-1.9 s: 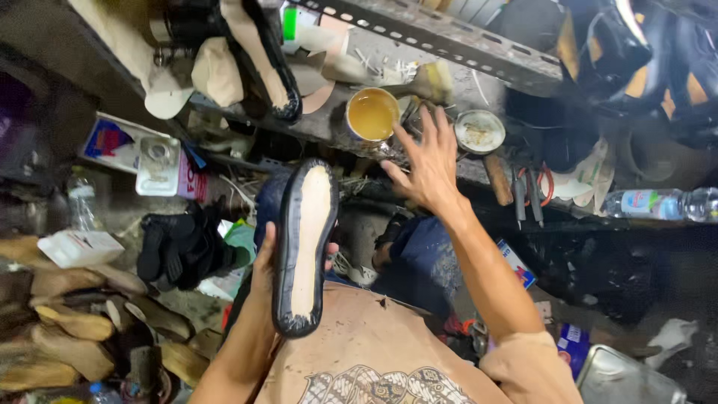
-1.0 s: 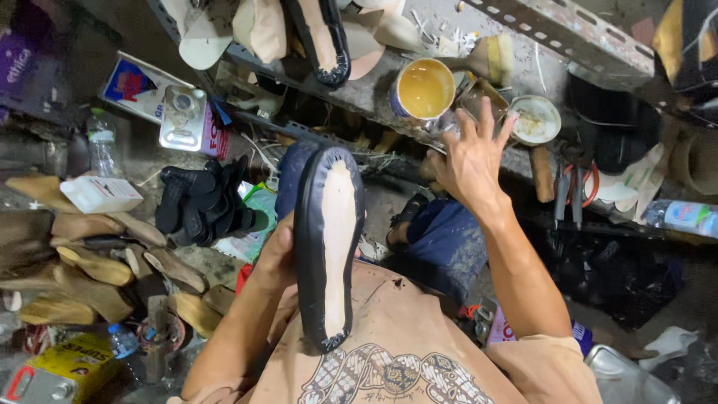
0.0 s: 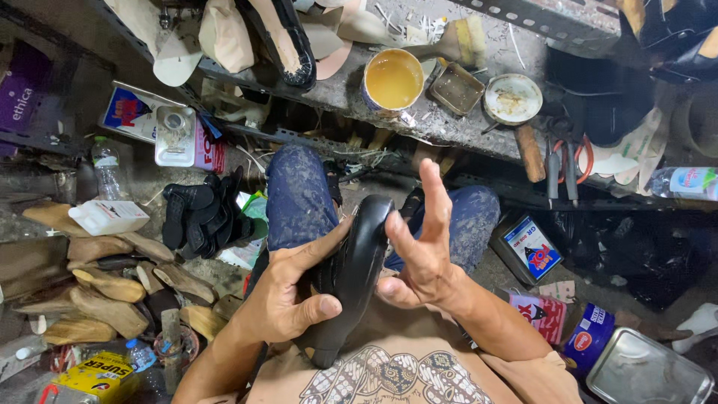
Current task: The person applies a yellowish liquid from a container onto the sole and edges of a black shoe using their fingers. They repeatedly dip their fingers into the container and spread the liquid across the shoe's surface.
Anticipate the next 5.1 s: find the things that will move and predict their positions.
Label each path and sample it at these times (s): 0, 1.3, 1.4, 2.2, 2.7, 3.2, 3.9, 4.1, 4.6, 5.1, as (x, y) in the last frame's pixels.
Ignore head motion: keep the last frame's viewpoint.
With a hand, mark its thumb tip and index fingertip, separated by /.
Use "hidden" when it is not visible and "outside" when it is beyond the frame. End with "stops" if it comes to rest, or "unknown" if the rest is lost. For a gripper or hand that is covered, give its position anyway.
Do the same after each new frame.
black leather shoe on a wooden last: (350, 281) (339, 269) (341, 268) (343, 266) (342, 264) (342, 265) (341, 263) (339, 263) (336, 261) (328, 254)
left hand: (337, 309)/(350, 229) (329, 281)/(338, 217) (330, 280)/(338, 216) (339, 272)/(346, 211) (333, 269)/(343, 208) (327, 279)/(340, 212) (325, 281)/(340, 213) (323, 277)/(336, 211) (324, 273)/(336, 209) (315, 250)/(325, 197)
right hand: (388, 289)/(391, 228) (378, 291)/(368, 261) (387, 266)/(377, 212) (386, 270)/(365, 224) (391, 281)/(372, 237) (397, 269)/(377, 217) (400, 245)/(374, 195) (384, 280)/(362, 238) (376, 271)/(360, 218) (405, 138)/(430, 85)

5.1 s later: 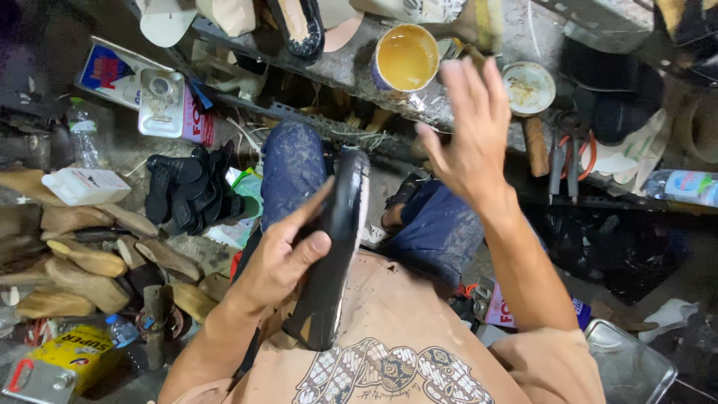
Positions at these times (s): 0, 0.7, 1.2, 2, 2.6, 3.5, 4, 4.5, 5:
black leather shoe on a wooden last: (334, 247) (305, 254) (331, 258) (333, 260) (322, 261) stops
left hand: (323, 244)/(330, 186) (282, 220)/(297, 183) (318, 230)/(332, 180) (321, 232)/(332, 185) (311, 231)/(320, 189) (311, 236)/(317, 193) (311, 237)/(319, 195) stops
right hand: (419, 127)/(451, 71) (419, 132)/(429, 121) (367, 297)/(358, 273) (373, 296)/(360, 271) (357, 325)/(344, 295) (367, 351)/(346, 302) (369, 336)/(343, 301) (373, 290)/(354, 258) (376, 291)/(351, 258)

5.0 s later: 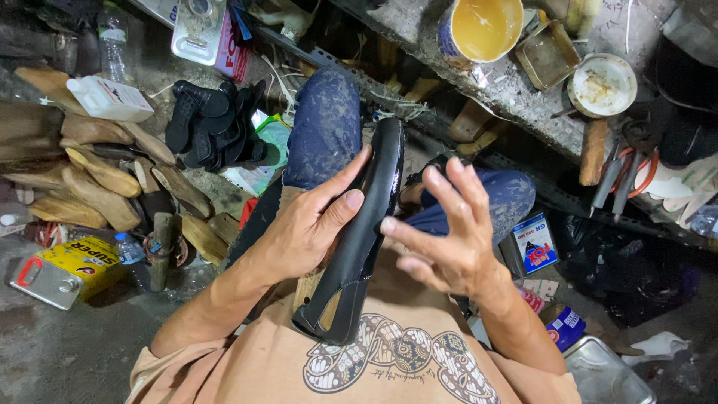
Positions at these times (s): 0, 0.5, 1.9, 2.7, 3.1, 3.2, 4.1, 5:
black leather shoe on a wooden last: (358, 231) (361, 231) (360, 231) (361, 232) (378, 228) (380, 230) (346, 180) (383, 191)
left hand: (356, 202)/(369, 156) (362, 202)/(373, 154) (357, 202)/(372, 155) (359, 201)/(372, 155) (377, 217)/(393, 156) (378, 219)/(403, 166) (333, 164)/(338, 126) (382, 188)/(384, 129)
right hand: (408, 271)/(386, 230) (423, 242)/(402, 197) (400, 266)/(390, 220) (467, 278)/(447, 245) (513, 204)/(529, 168) (489, 216)/(502, 178) (466, 52)/(498, 23) (413, 337)/(391, 300)

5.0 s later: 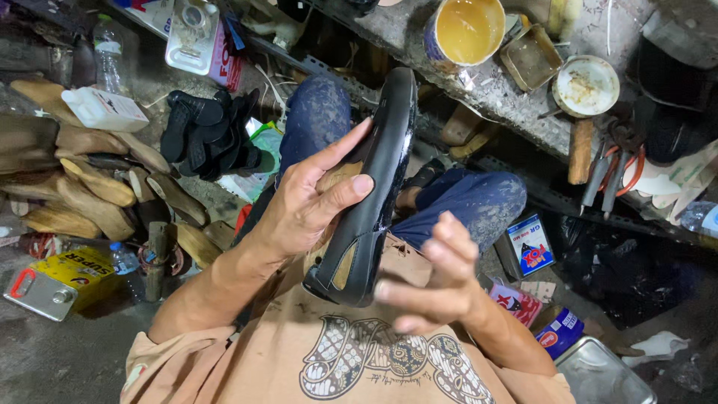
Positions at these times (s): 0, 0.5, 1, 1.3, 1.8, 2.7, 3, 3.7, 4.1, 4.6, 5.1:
black leather shoe on a wooden last: (369, 191) (373, 188) (368, 189) (368, 190) (364, 189) (364, 205) (362, 213) (359, 219) (360, 218) (358, 214) (358, 210)
left hand: (367, 188)/(369, 130) (370, 194)/(372, 133) (365, 192)/(369, 133) (366, 193)/(368, 134) (362, 180)/(365, 129) (383, 169)/(379, 153) (370, 176)/(368, 172) (368, 190)/(374, 196) (371, 184)/(375, 183) (369, 179)/(367, 167) (358, 177)/(357, 161)
right hand: (401, 335)/(379, 299) (415, 288)/(387, 245) (401, 291)/(380, 248) (395, 298)/(375, 255) (382, 320)/(372, 287) (390, 287)/(380, 249) (393, 291)/(385, 269) (391, 299)/(377, 274) (388, 299)/(374, 269) (396, 307)/(377, 272) (396, 307)/(370, 266)

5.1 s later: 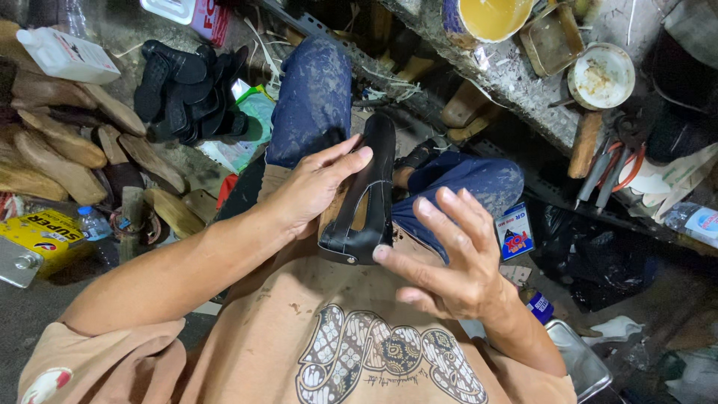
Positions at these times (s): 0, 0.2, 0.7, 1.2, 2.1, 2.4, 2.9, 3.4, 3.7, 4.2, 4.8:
black leather shoe on a wooden last: (362, 194) (362, 192) (363, 188) (370, 186) (379, 194) (379, 184) (379, 60) (363, 142) (347, 126) (376, 145) (402, 175)
left hand: (368, 159)/(363, 139) (368, 159)/(366, 137) (368, 159)/(366, 127) (373, 168)/(373, 123) (382, 184)/(391, 132) (375, 168)/(386, 121) (359, 129)/(352, 53) (351, 104)/(373, 119) (313, 79)/(352, 92) (345, 137)/(360, 105) (373, 170)/(381, 130)
right hand: (406, 306)/(379, 259) (417, 282)/(392, 230) (414, 315)/(384, 261) (419, 284)/(388, 235) (401, 253)/(430, 238) (466, 233)/(544, 195) (442, 143)/(451, 114) (457, 60)/(489, 18) (476, 29)/outside (444, 195)/(491, 119) (477, 227)/(494, 166)

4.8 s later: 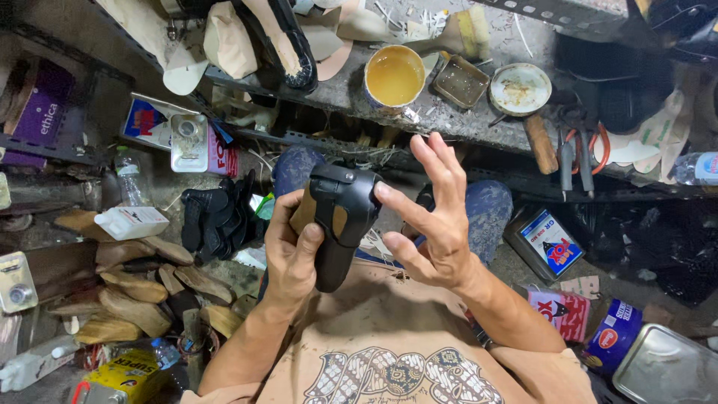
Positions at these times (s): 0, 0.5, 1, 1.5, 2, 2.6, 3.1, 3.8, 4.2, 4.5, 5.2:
black leather shoe on a wooden last: (340, 224) (330, 230) (330, 229) (324, 222) (325, 227) (325, 229) (324, 229) (326, 224) (323, 227) (323, 230) (316, 237)
left hand: (313, 228)/(317, 198) (314, 192)/(325, 201) (315, 187)/(323, 201) (309, 187)/(318, 194) (306, 198)/(319, 191) (307, 200)/(317, 192) (304, 206)/(314, 195) (299, 220)/(307, 202) (293, 229)/(299, 206) (292, 234)/(299, 208) (286, 246)/(294, 215)
right hand: (387, 242)/(376, 196) (365, 228)/(355, 214) (355, 234)/(343, 205) (365, 233)/(358, 205) (361, 221)/(350, 186) (363, 224)/(350, 188) (373, 225)/(357, 191) (385, 231)/(362, 193) (385, 235)/(363, 194) (386, 245)/(357, 210) (386, 272)/(354, 226)

